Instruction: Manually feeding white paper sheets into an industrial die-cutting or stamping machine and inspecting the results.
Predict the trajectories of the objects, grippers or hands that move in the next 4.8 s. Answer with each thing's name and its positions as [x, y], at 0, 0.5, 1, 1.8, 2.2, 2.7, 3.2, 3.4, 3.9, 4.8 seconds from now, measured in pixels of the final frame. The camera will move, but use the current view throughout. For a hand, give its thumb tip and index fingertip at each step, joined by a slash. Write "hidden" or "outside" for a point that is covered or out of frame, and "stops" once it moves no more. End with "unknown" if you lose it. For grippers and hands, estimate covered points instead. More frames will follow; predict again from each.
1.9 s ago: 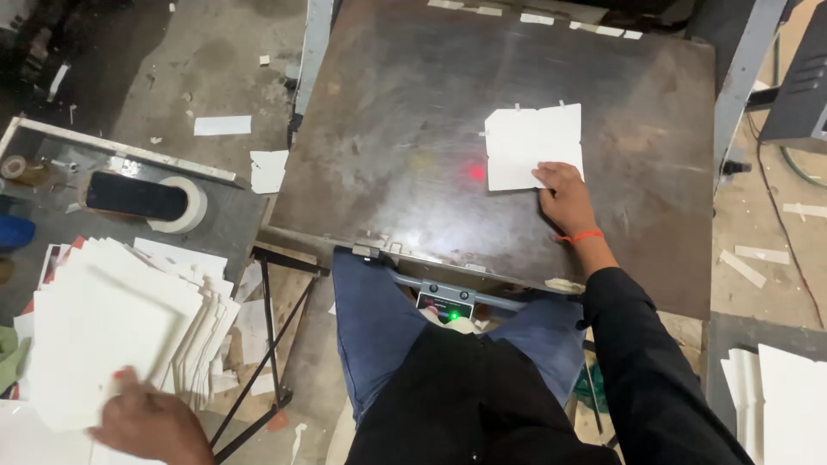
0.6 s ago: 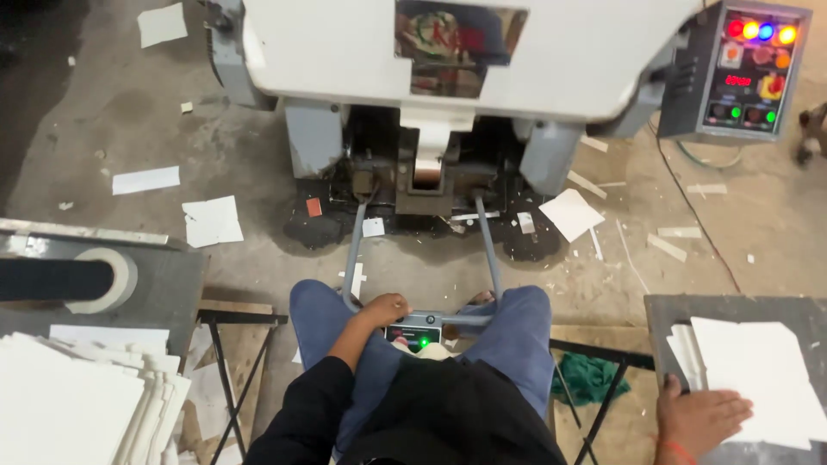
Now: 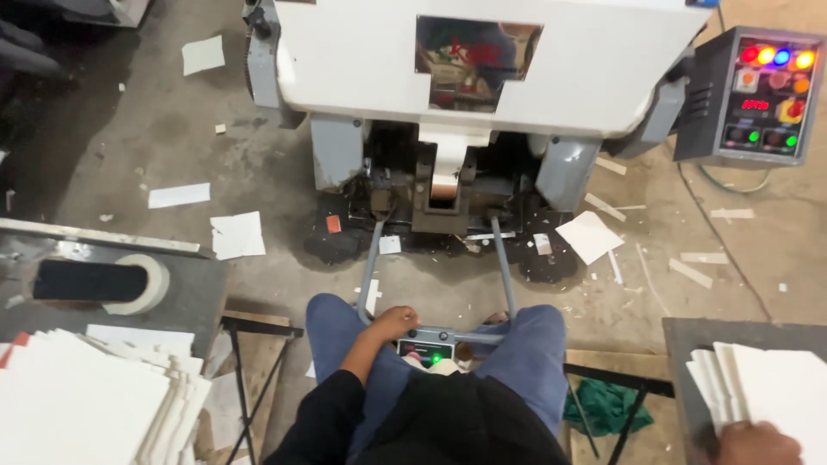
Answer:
white die-cut paper sheet: hidden [486, 69] [470, 213] [42, 410] [72, 417] stops
white die-cut paper sheet: [782, 398] [809, 357] [483, 162] [444, 143] [455, 145] hidden hidden hidden hidden [402, 217]
white die-cut paper sheet: hidden [728, 363] [728, 363] [728, 363] [728, 363] [728, 363] [728, 363] [728, 363] [766, 379] [487, 125]
left hand: [420, 320]/[417, 319] [446, 302]/[449, 306] [474, 263]/[471, 217] [122, 438]/[100, 438] [356, 307]/[346, 302] [419, 324]/[416, 323] [414, 335]/[408, 333] [413, 330]/[408, 329] [413, 315]/[415, 316] [360, 265]/[366, 250]
right hand: [732, 439]/[750, 433] [757, 378]/[753, 363] [516, 205]/[497, 183] [483, 181]/[478, 161] [460, 154]/[475, 147] [755, 339]/[784, 347] [702, 409]/[724, 427] [711, 415]/[732, 424] [741, 397]/[748, 399] [507, 171]/[487, 154]

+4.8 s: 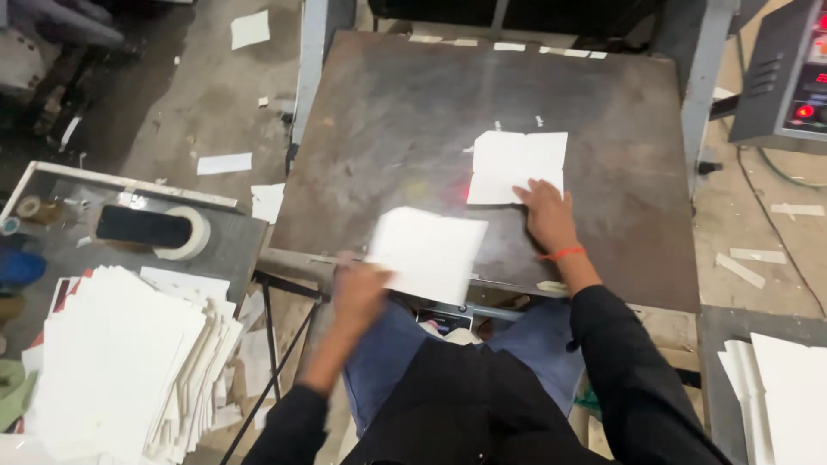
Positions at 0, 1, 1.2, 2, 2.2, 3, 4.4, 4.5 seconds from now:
white die-cut paper sheet: [428, 254] [108, 396] stops
white die-cut paper sheet: [519, 167] [528, 168] [524, 88] stops
white die-cut paper sheet: [793, 400] [793, 400] [793, 400] [793, 400] outside outside [566, 182] [569, 181]
left hand: [381, 290]/[387, 276] [418, 341]/[410, 325] [441, 350]/[434, 336] [436, 371]/[429, 369] [435, 363]/[430, 360] [485, 346]/[491, 346] [474, 338]/[475, 334] [490, 322]/[496, 325]
right hand: [536, 208]/[517, 190] [499, 183]/[521, 150] [533, 212]/[549, 179] outside outside [789, 452]/[790, 435] [556, 249]/[561, 226] [557, 248]/[563, 225]

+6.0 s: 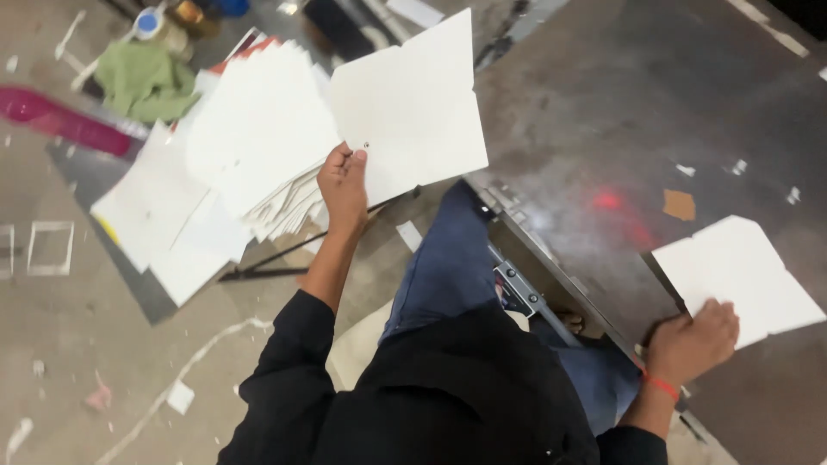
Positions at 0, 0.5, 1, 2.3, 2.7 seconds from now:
white die-cut paper sheet: [411, 114] [230, 93] [264, 122] [240, 134] [240, 134]
white die-cut paper sheet: [737, 282] [726, 269] [723, 269] [773, 248] [766, 242]
left hand: [360, 153]/[362, 146] [200, 124]/[189, 111] [230, 155]/[222, 151] [516, 293]/[539, 281] [512, 296]/[534, 284]
right hand: [689, 321]/[709, 309] [692, 314]/[704, 299] [697, 312]/[706, 300] [731, 302]/[742, 272] [732, 297]/[728, 267]

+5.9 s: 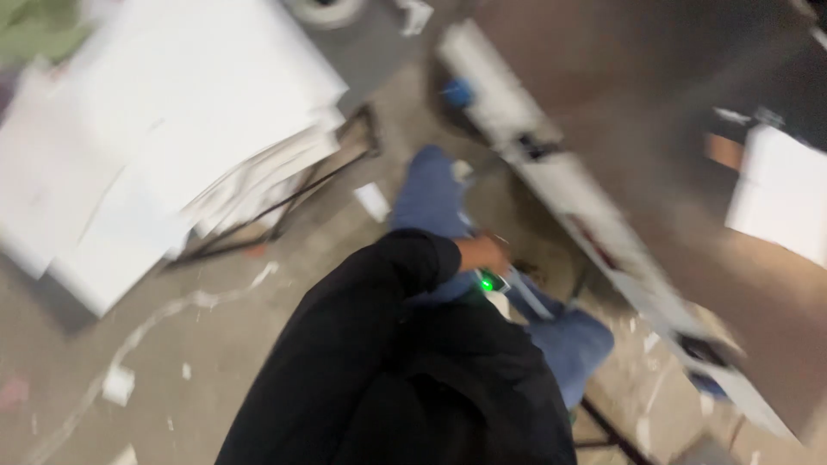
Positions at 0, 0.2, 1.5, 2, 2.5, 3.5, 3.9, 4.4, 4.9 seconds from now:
white die-cut paper sheet: [783, 194] [783, 194] [809, 247] [747, 341] [785, 371] [772, 368] [765, 363] [756, 359] [768, 371]
left hand: [502, 270]/[496, 261] [515, 253]/[500, 233] [677, 306]/[710, 271] [610, 386]/[635, 370] [658, 356]/[659, 358] [658, 376]/[665, 375] [656, 377]/[664, 376] [650, 382]/[660, 376] [661, 373]/[665, 372]

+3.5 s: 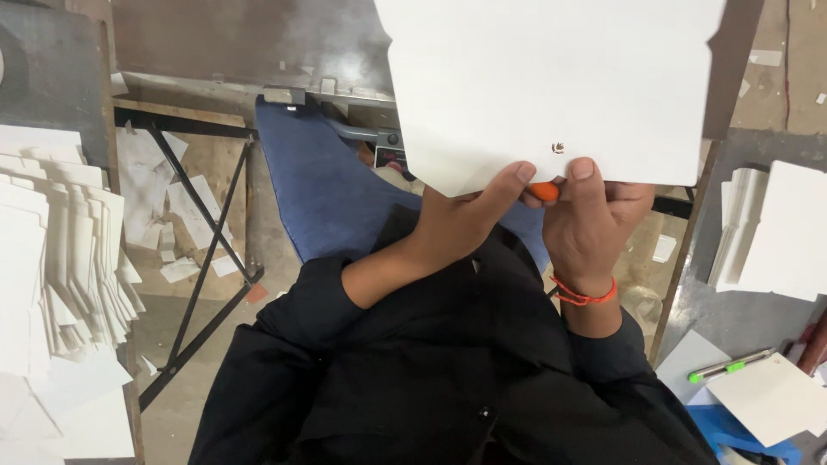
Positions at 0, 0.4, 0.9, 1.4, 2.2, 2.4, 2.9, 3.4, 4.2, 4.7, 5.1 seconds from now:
white die-cut paper sheet: [549, 78] [540, 78] [538, 81] [556, 82] [617, 65] [609, 65] [587, 56] [589, 61] [693, 56] [674, 51] [666, 51]
left hand: [527, 169]/[535, 159] [527, 172]/[536, 162] [529, 180]/[536, 163] [529, 163]/[539, 153] [545, 209]/[559, 192] [546, 213]/[564, 194] [536, 199]/[551, 190] [539, 197]/[550, 186] [512, 125]/[522, 106] [507, 126]/[517, 111] [506, 131]/[516, 116]
right hand: [585, 163]/[562, 185] [586, 156]/[563, 169] [586, 158]/[568, 171] [590, 163]/[568, 173] [741, 135]/[695, 143] [746, 131]/[693, 150] [719, 127]/[668, 135] [710, 132]/[676, 142] [714, 129]/[676, 146] [698, 123]/[667, 153] [689, 123]/[661, 151]

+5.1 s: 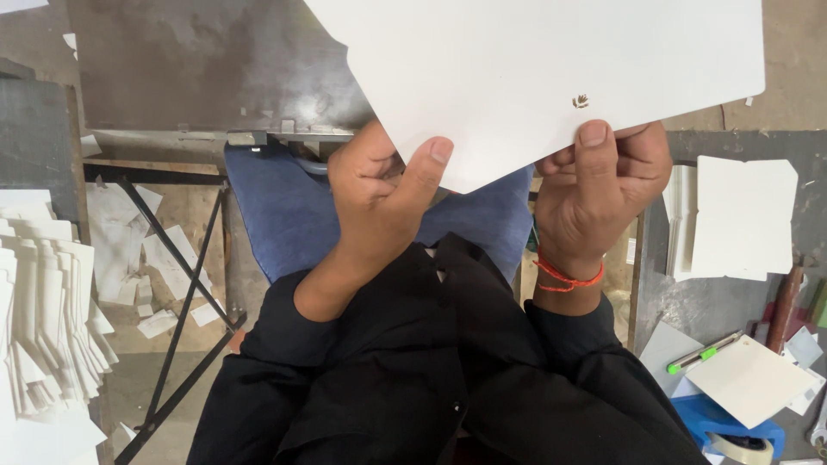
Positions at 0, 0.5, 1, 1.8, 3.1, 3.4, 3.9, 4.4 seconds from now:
white die-cut paper sheet: [545, 58] [549, 62] [546, 65] [417, 81] [419, 112] [424, 106] [432, 94] [433, 92]
left hand: [441, 142]/[449, 128] [441, 142]/[451, 131] [444, 144]/[455, 132] [471, 205]/[468, 191] [492, 233]/[499, 210] [489, 230]/[496, 211] [454, 207]/[471, 199] [445, 206]/[459, 199]
right hand: [601, 121]/[584, 149] [597, 127]/[581, 146] [608, 131]/[579, 148] [604, 128]/[579, 155] [560, 136]/[564, 147] [559, 137]/[561, 143] [558, 136]/[536, 136] [551, 145]/[530, 134]

